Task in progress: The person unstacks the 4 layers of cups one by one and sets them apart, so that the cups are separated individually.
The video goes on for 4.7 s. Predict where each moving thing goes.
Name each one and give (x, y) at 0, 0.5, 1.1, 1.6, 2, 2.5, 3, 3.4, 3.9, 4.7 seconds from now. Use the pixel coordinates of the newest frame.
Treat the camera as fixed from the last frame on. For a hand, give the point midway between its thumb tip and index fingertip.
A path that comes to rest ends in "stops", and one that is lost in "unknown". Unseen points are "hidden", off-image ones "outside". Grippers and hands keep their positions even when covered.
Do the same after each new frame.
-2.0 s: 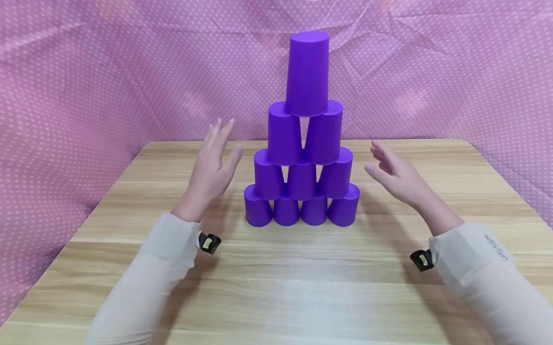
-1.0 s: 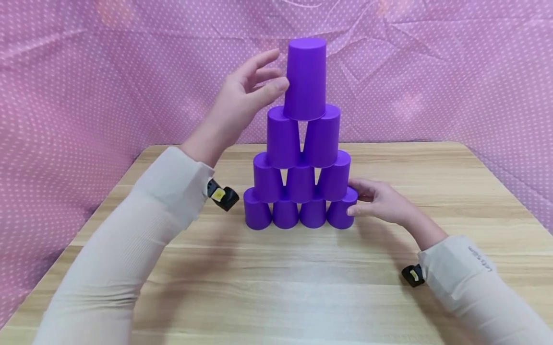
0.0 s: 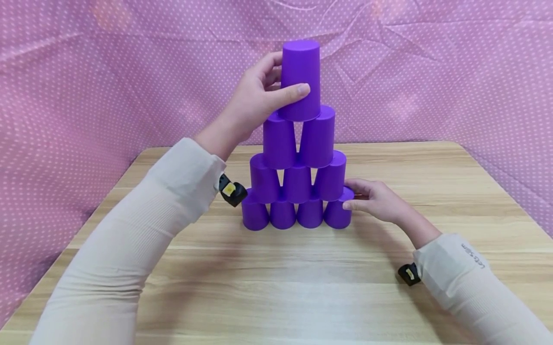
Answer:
purple plastic cup: (301, 80) (297, 74) (276, 66) (249, 73) (230, 87) (218, 111) (206, 132) (200, 152) (195, 170) (193, 187)
left hand: (299, 75) (295, 68) (275, 59) (249, 66) (230, 80) (215, 106) (202, 128) (196, 148) (190, 166) (187, 183)

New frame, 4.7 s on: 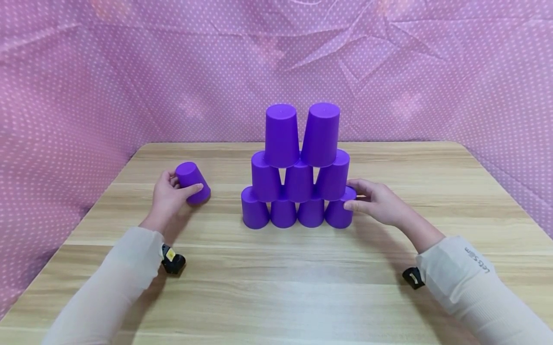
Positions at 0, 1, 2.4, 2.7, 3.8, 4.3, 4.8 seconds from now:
left hand: (187, 178) (186, 183) (175, 153) (179, 142) (230, 129) (252, 131) (273, 132)

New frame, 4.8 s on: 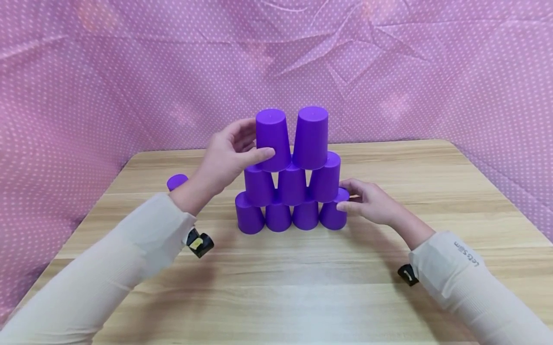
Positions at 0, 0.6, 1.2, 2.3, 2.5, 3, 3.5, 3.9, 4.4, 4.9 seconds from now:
purple plastic cup: (273, 140) (273, 140) (273, 140) (264, 131) (258, 127) (239, 123) (214, 125) (208, 131) (206, 144) (211, 162)
left hand: (264, 136) (274, 140) (273, 143) (265, 132) (259, 128) (240, 123) (217, 124) (210, 129) (208, 143) (211, 160)

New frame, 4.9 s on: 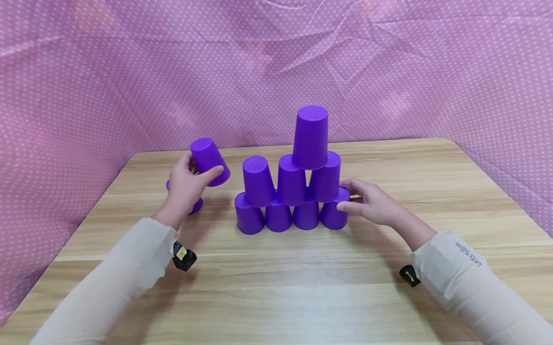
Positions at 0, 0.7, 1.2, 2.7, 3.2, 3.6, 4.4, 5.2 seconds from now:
purple plastic cup: (188, 197) (177, 188) (169, 188) (158, 187) stops
purple plastic cup: (210, 162) (208, 177) (201, 182) (194, 191) (194, 193) (192, 190) (192, 181) (192, 181)
left hand: (210, 160) (205, 175) (198, 179) (189, 189) (188, 190) (186, 184) (188, 164) (218, 136)

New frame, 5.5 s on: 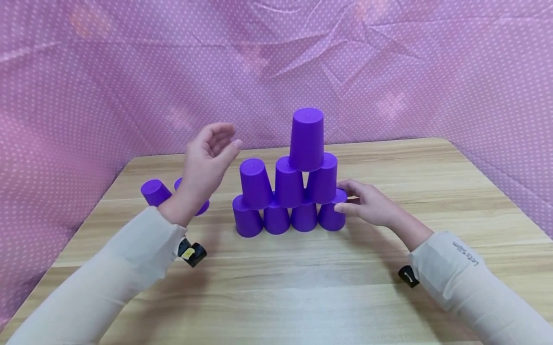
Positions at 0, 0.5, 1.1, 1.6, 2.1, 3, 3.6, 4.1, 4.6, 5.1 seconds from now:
purple plastic cup: (307, 140) (307, 140) (307, 140) (307, 140) (307, 140) (280, 110) (227, 106) (195, 124) (174, 137) (167, 141)
left hand: (233, 135) (265, 129) (297, 124) (306, 123) (310, 128) (281, 100) (226, 96) (192, 113) (170, 124) (163, 129)

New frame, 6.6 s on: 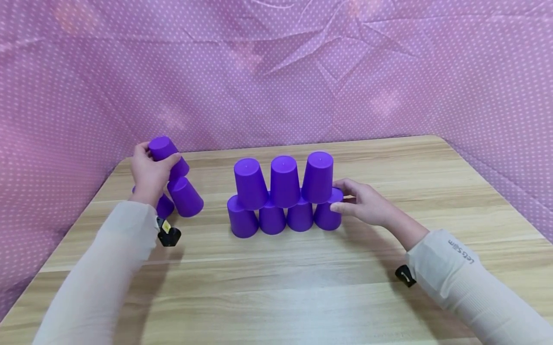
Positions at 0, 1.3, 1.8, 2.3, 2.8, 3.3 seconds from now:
purple plastic cup: (169, 158) (172, 163) (171, 165) (164, 166) (165, 167) (170, 170)
left hand: (162, 149) (166, 158) (165, 159) (159, 159) (160, 161) (165, 165)

